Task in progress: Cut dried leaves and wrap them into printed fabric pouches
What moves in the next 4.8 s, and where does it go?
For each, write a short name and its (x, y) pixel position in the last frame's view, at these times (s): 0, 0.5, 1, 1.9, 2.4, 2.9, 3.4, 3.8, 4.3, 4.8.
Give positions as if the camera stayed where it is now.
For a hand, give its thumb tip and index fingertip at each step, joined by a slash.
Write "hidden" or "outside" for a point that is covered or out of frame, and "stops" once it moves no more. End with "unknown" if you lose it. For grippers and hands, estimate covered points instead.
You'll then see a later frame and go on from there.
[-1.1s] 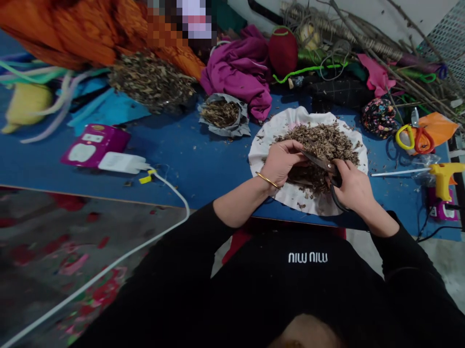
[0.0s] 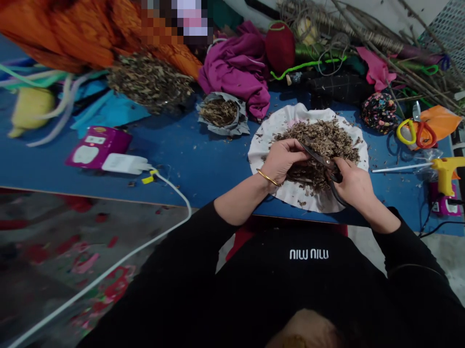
black-handled scissors: (328, 165) (332, 162) (330, 163) (327, 165) (332, 162) (329, 163) (328, 164) (327, 165) (328, 165) (349, 159)
left hand: (316, 157)/(305, 153) (307, 140)/(299, 137) (309, 147)/(302, 142) (306, 153)/(302, 147) (304, 147)/(299, 142) (302, 154)/(302, 145) (303, 157)/(304, 148) (306, 158)/(305, 149) (305, 155)/(304, 146) (289, 142)/(299, 135)
right hand: (330, 174)/(331, 160) (323, 174)/(334, 154) (322, 172)/(334, 154) (328, 173)/(331, 159) (323, 172)/(334, 152) (328, 172)/(334, 156) (332, 173)/(334, 156) (331, 173)/(333, 155) (333, 172)/(332, 158) (343, 170)/(351, 147)

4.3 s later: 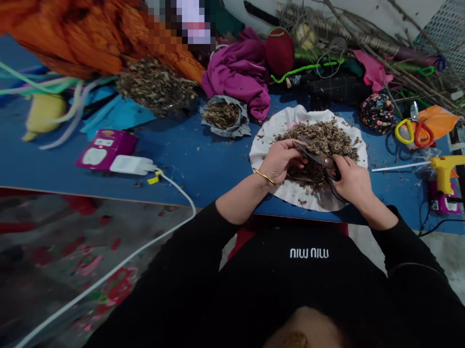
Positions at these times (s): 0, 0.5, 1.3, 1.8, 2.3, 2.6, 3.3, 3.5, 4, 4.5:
black-handled scissors: (327, 164) (347, 156) (388, 177) (373, 183) (407, 137) (428, 108) (422, 116) stops
left hand: (305, 154)/(303, 147) (289, 142)/(299, 135) (333, 171)/(336, 146) (329, 180)/(332, 153) (328, 180)/(330, 153) (327, 178)/(330, 150) (328, 173)/(327, 146) (327, 168)/(327, 142) (295, 119)/(299, 118) (285, 118)/(288, 120)
right hand: (332, 172)/(331, 158) (342, 169)/(350, 147) (378, 190)/(387, 173) (362, 195)/(371, 181) unknown

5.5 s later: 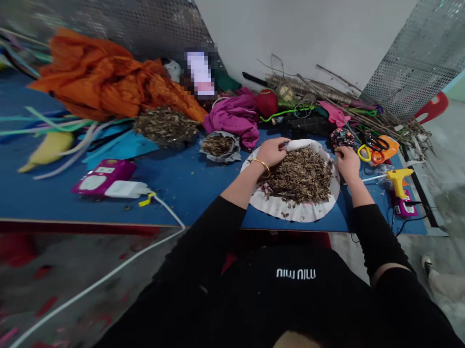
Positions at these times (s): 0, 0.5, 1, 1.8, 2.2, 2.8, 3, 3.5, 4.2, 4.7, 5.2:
left hand: (283, 152)/(289, 145) (288, 159)/(292, 158) (294, 156)/(293, 160) (292, 144)/(299, 141) (310, 142)/(306, 148) (309, 150)/(308, 153) (306, 148)/(305, 151) (310, 149)/(308, 154) (309, 147)/(308, 153) (312, 154)/(310, 155) (313, 160)/(310, 161)
right hand: (336, 155)/(332, 152) (326, 149)/(322, 148) (333, 145)/(329, 143) (324, 150)/(324, 150) (317, 148)/(317, 153) (315, 145)/(318, 151) (314, 144)/(318, 150) (312, 147)/(314, 149) (329, 176)/(328, 175) (314, 150)/(313, 156) (312, 156)/(315, 143)

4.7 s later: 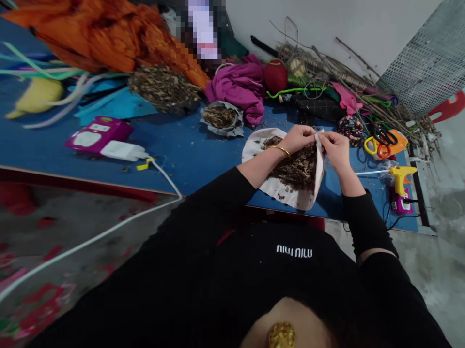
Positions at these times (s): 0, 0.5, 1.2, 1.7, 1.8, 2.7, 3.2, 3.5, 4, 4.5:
round printed fabric with white underside: (285, 168) (285, 167) (285, 165) (285, 165) (285, 165) (287, 169) (287, 166) (289, 164) (291, 161) (292, 161)
left hand: (317, 141)/(315, 141) (318, 147)/(315, 147) (299, 140)/(312, 133) (301, 138)/(302, 138) (300, 136)/(302, 135) (309, 163)/(296, 164) (305, 155)/(301, 147) (305, 147)/(304, 148) (296, 139)/(304, 135) (282, 157)/(288, 149)
right hand: (320, 136)/(318, 143) (317, 142)/(322, 129) (311, 147)/(310, 150) (315, 142)/(313, 150) (316, 142)/(314, 149) (315, 141)/(313, 148) (318, 143)/(313, 146) (320, 143)/(313, 141) (308, 145)/(308, 150) (311, 146)/(310, 148)

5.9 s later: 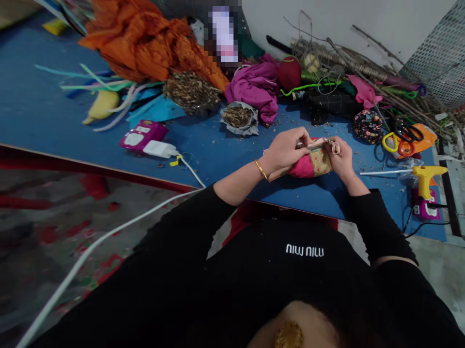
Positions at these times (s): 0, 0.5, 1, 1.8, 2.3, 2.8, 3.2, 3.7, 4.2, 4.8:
left hand: (309, 150)/(306, 146) (315, 141)/(318, 143) (298, 138)/(305, 134) (296, 137)/(290, 142) (288, 137)/(286, 140) (293, 146)/(293, 142) (292, 142)/(294, 144) (280, 152)/(283, 150) (280, 138)/(286, 136) (294, 138)/(293, 139)
right hand: (324, 142)/(323, 147) (324, 143)/(322, 130) (322, 144)/(315, 145) (323, 145)/(317, 145) stops

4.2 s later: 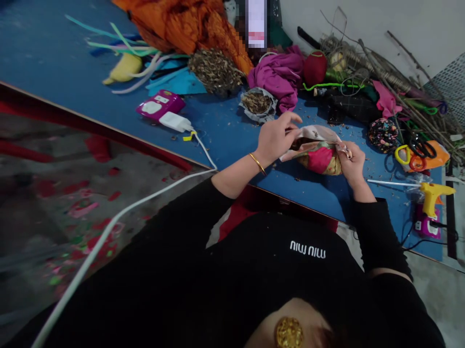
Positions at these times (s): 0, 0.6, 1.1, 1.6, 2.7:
round printed fabric with white underside: (318, 152) (320, 149) (323, 157) (326, 156) (340, 154)
left hand: (296, 132)/(302, 132) (311, 135)/(309, 136) (325, 141)/(320, 142) (326, 158)/(322, 128) (304, 138)/(309, 128)
right hand: (337, 146)/(332, 146) (338, 146)/(333, 149) (338, 145)/(333, 138) (334, 149)/(331, 147) (352, 147)/(347, 145)

